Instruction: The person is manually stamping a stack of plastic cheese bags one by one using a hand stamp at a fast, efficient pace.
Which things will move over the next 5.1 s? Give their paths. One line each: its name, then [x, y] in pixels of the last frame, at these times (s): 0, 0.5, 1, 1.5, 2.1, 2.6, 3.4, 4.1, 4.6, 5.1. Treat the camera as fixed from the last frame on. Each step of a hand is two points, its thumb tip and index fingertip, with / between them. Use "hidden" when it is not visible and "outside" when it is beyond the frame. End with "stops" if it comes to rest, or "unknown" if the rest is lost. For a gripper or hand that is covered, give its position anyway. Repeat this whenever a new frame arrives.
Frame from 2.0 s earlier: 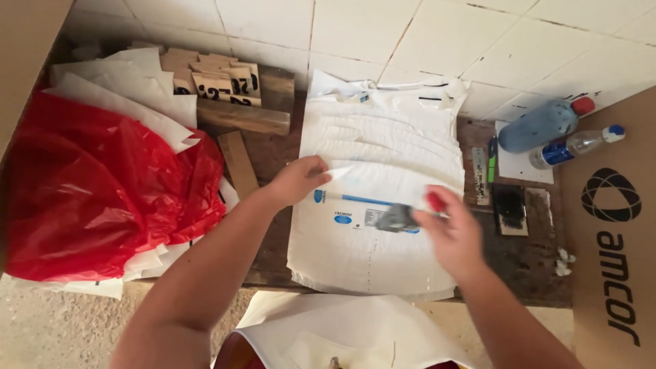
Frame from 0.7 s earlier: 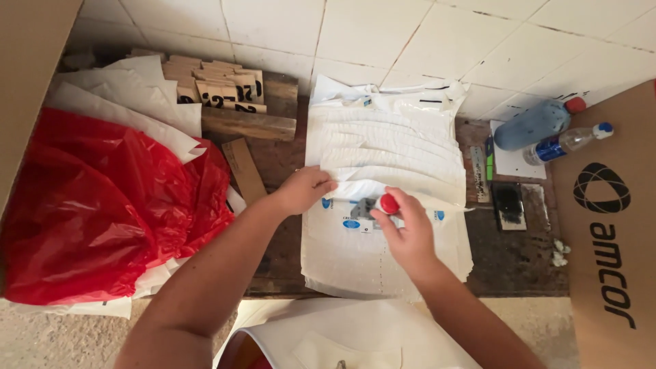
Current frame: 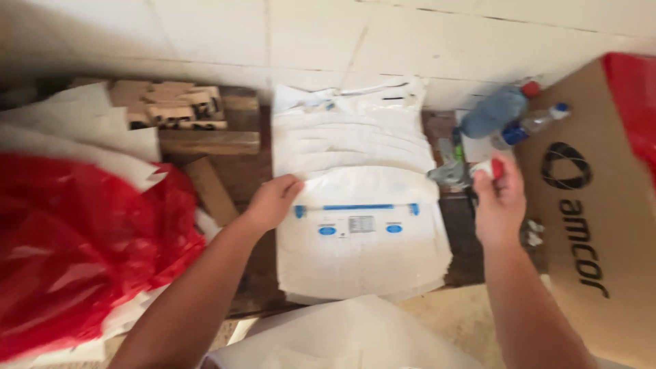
metal hand stamp with red knob: [463, 173] [496, 176] [507, 164] [411, 211] [340, 215] [380, 191] [495, 175] [486, 163] [334, 208] [379, 203]
left hand: [301, 184]/[301, 186] [301, 190]/[300, 188] [297, 184]/[297, 187] [292, 242]/[308, 220] [305, 195]/[306, 187] [306, 235]/[307, 222] [301, 188]/[298, 191] [303, 211]/[308, 206] [296, 236]/[299, 220] [302, 221]/[301, 217]
right hand: [480, 174]/[496, 158] [502, 173]/[517, 157] [517, 163]/[528, 149] [428, 205]/[431, 187] [341, 223]/[351, 200] [393, 187]/[403, 167] [506, 174]/[515, 158] [495, 164]/[507, 146] [332, 213]/[341, 189] [394, 202]/[405, 180]

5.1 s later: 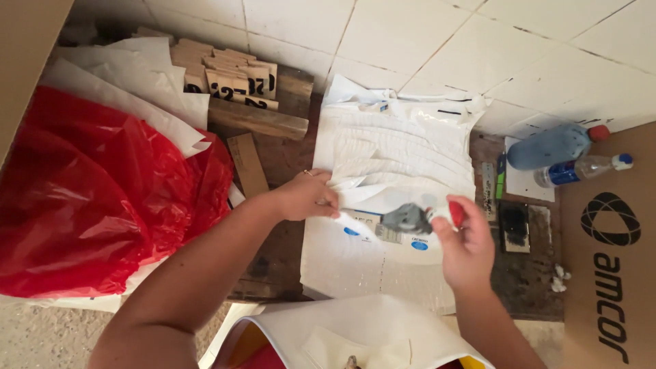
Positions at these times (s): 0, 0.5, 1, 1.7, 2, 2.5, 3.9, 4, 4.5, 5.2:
metal hand stamp with red knob: [422, 217] [371, 217] [500, 199] [541, 212] [552, 203] [430, 224] [548, 214] [559, 220] [530, 249] [506, 270]
left hand: [335, 217]/[334, 213] [343, 186]/[342, 186] [338, 187]/[339, 181] [340, 220]/[346, 204] [329, 238]/[348, 206] [336, 226]/[336, 224] [332, 198]/[341, 203] [336, 207]/[342, 205] [340, 221]/[349, 202] [346, 208]/[349, 198]
right hand: [439, 221]/[455, 200] [367, 222]/[382, 203] [519, 207]/[541, 192] [547, 215]/[561, 201] [562, 206]/[579, 193] [449, 224]/[456, 204] [561, 221]/[581, 207] [573, 224]/[589, 211] [559, 250]/[559, 246] [534, 273]/[531, 266]

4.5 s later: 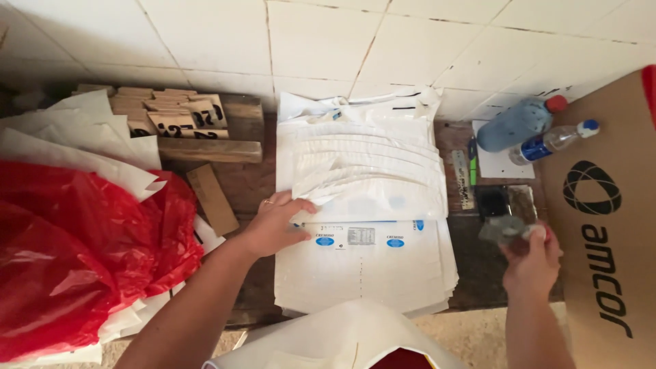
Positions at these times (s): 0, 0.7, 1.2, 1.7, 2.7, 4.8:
metal hand stamp with red knob: [510, 232] [494, 258] [496, 258] [495, 256] [494, 254] [483, 250]
left hand: [307, 235]/[314, 215] [313, 221]/[315, 211] [312, 219]/[315, 212] [311, 217]/[315, 213] [310, 216]/[314, 213] [324, 270]/[331, 245]
right hand: [538, 229]/[539, 224] [520, 256]/[516, 248] stops

